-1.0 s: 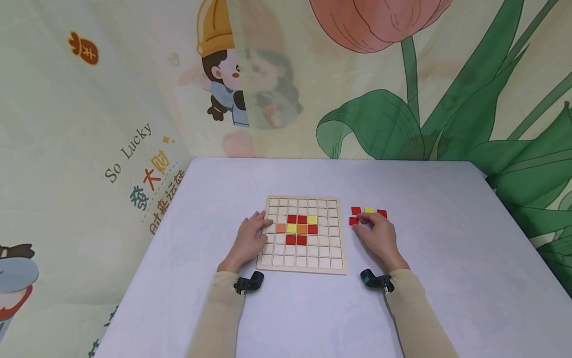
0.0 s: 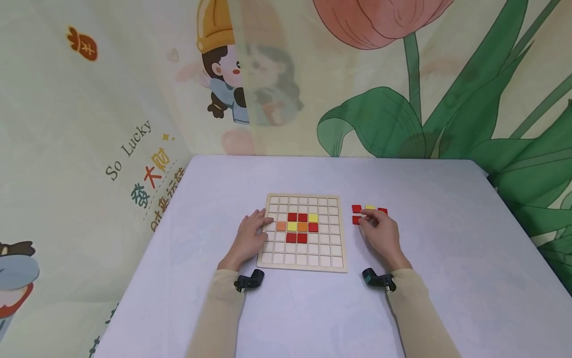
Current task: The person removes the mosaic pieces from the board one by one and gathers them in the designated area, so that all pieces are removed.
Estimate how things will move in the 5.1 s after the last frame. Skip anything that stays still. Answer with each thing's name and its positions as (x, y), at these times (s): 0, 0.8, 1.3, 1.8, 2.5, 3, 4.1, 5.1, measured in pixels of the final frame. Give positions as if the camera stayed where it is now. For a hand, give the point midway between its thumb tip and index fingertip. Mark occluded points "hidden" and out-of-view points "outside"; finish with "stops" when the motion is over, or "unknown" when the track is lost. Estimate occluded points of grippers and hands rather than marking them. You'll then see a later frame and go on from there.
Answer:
red square mosaic tile: (313, 228) (313, 228) (313, 226) (313, 226) (313, 227) (318, 226) (371, 221) (370, 222)
right hand: (360, 217) (319, 224) (313, 227) (313, 228) (314, 226) (320, 223) (375, 217) (376, 215)

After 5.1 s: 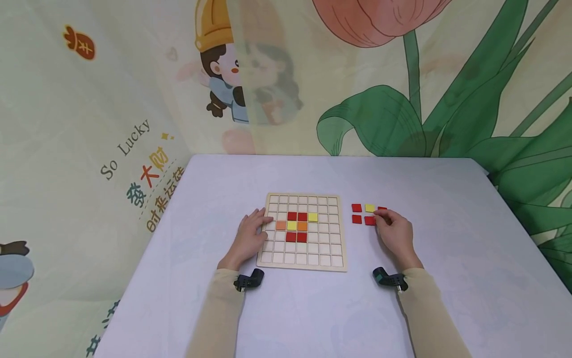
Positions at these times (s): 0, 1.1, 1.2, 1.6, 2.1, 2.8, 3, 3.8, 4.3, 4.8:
red square mosaic tile: (301, 237) (301, 237) (301, 237) (301, 237) (301, 237) (301, 237) (301, 238) (301, 239) (302, 240) (313, 234)
right hand: (376, 214) (360, 219) (350, 221) (317, 228) (310, 233) (302, 239) (302, 238) (300, 241) (301, 239) (314, 232)

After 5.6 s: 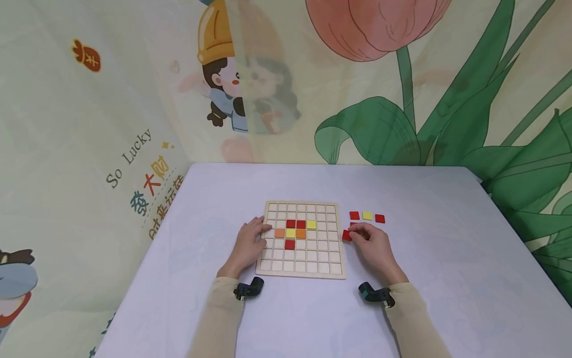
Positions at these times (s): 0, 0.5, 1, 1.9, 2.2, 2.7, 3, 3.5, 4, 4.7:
red square mosaic tile: (348, 236) (364, 231) (380, 230) stops
right hand: (349, 233) (368, 228) (384, 226) (387, 224) (388, 224) (388, 223) (389, 223) (386, 221) (355, 225) (322, 231)

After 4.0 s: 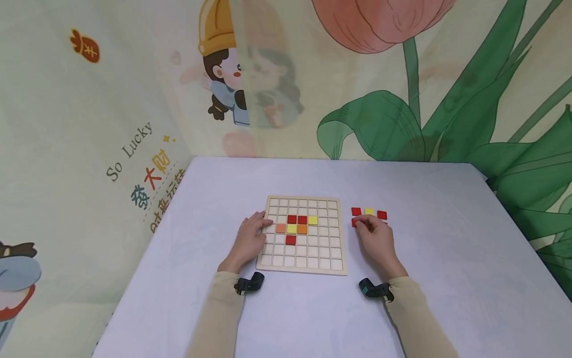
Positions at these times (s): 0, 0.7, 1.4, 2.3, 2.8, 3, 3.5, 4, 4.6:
red square mosaic tile: (290, 240) (290, 240) (290, 240) (290, 240) (291, 240) (291, 240) (293, 240) (301, 240) (313, 236)
right hand: (357, 221) (323, 228) (300, 236) (290, 240) (290, 241) (290, 242) (292, 241) (299, 240) (315, 233)

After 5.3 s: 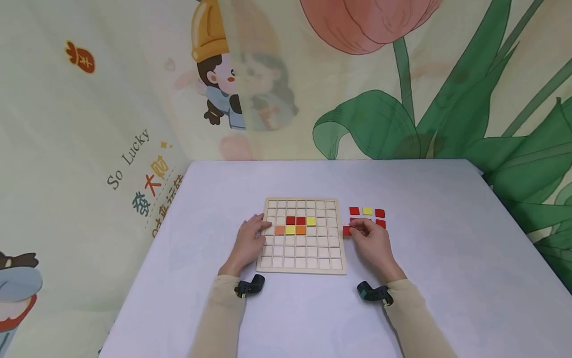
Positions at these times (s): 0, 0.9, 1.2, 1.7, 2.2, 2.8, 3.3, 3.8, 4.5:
right hand: (350, 228) (358, 229) (357, 229) (358, 228) (348, 224) (304, 227) (299, 226) stops

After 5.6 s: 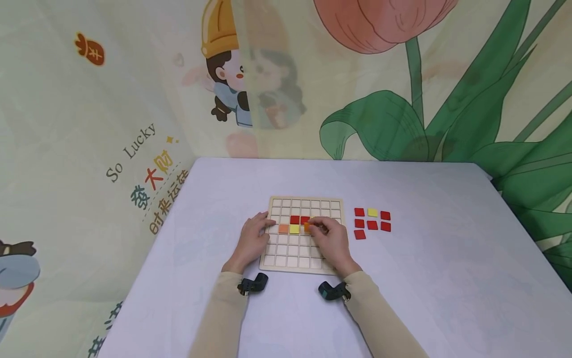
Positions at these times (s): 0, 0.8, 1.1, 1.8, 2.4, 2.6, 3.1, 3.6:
orange square mosaic tile: (308, 228) (324, 230) (329, 231) (353, 230) (374, 231) (377, 232) stops
right hand: (308, 225) (323, 226) (328, 227) (354, 225) (376, 226) (381, 228) (379, 231) (378, 232)

